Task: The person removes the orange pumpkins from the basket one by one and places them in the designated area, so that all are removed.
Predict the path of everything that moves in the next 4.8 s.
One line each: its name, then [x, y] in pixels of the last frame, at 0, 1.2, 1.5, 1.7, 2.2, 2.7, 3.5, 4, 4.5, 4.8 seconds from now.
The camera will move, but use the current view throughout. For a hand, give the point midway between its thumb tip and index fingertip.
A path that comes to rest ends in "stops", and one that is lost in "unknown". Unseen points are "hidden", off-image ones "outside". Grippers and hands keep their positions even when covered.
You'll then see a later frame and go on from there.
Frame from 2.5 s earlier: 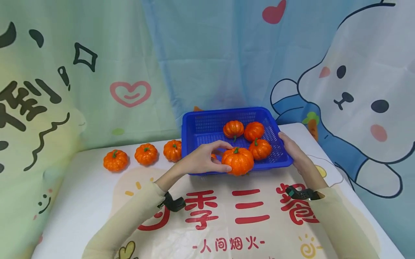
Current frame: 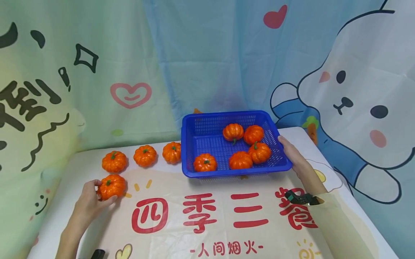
left hand: [117, 190] [167, 194] [183, 193] [192, 194] [213, 191] [236, 149] [263, 128] [263, 131] stops

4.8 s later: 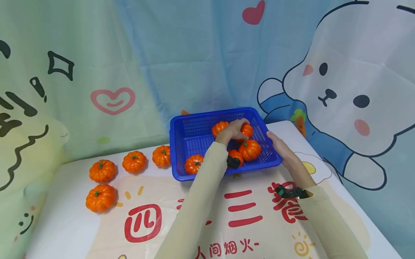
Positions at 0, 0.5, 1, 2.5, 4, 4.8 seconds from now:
small orange pumpkin: [245, 131] [243, 130] [243, 126] [152, 186] [132, 187] [136, 188]
left hand: [252, 131] [251, 128] [250, 125] [155, 179] [140, 182] [142, 185]

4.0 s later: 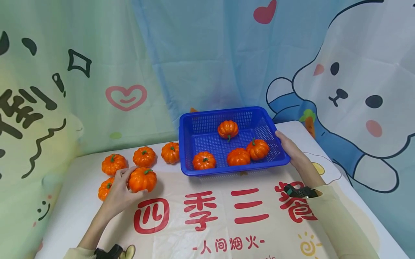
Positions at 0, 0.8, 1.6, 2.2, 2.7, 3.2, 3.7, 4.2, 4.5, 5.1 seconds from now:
small orange pumpkin: [239, 158] [239, 158] [239, 158] [239, 158] [239, 158] [239, 158] [239, 158] [238, 158] [239, 156] [230, 149]
left hand: [150, 176] [152, 180] [156, 174] [195, 197] [222, 188] [252, 145] [251, 151] [249, 154] [249, 151] [239, 147]

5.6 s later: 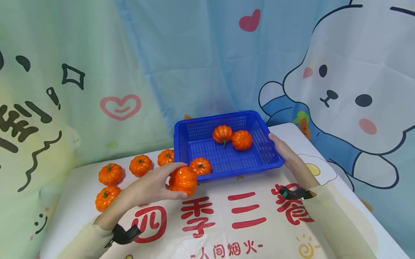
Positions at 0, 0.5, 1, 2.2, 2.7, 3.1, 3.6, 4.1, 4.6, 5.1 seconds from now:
small orange pumpkin: [183, 181] [156, 193] [157, 184] [159, 183] [164, 191] [171, 186] [172, 183] [171, 185] stops
left hand: [193, 178] [166, 187] [170, 179] [166, 185] [173, 188] [181, 182] [182, 180] [182, 181] [181, 175] [187, 170]

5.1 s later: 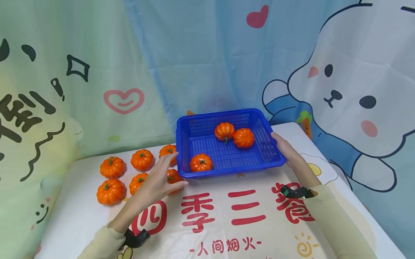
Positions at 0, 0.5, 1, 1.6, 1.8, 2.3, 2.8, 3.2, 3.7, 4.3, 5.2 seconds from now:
small orange pumpkin: [244, 138] [244, 138] [244, 138] [248, 139] [248, 139] [248, 139] [248, 135] [250, 133] [247, 155] [218, 210] [139, 182]
left hand: [189, 166] [200, 156] [241, 118] [254, 136] [255, 138] [254, 139] [253, 135] [256, 134] [253, 157] [224, 208] [145, 180]

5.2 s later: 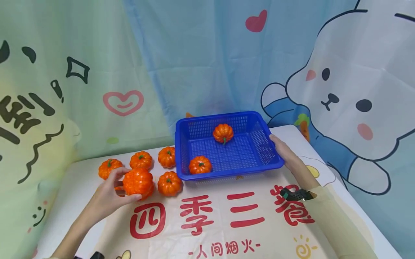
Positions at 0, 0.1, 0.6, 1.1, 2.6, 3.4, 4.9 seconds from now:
small orange pumpkin: [137, 183] [128, 182] [108, 190] [95, 190] [98, 223] [103, 223] [103, 223]
left hand: [144, 182] [134, 181] [120, 185] [103, 185] [108, 220] [113, 220] [195, 201]

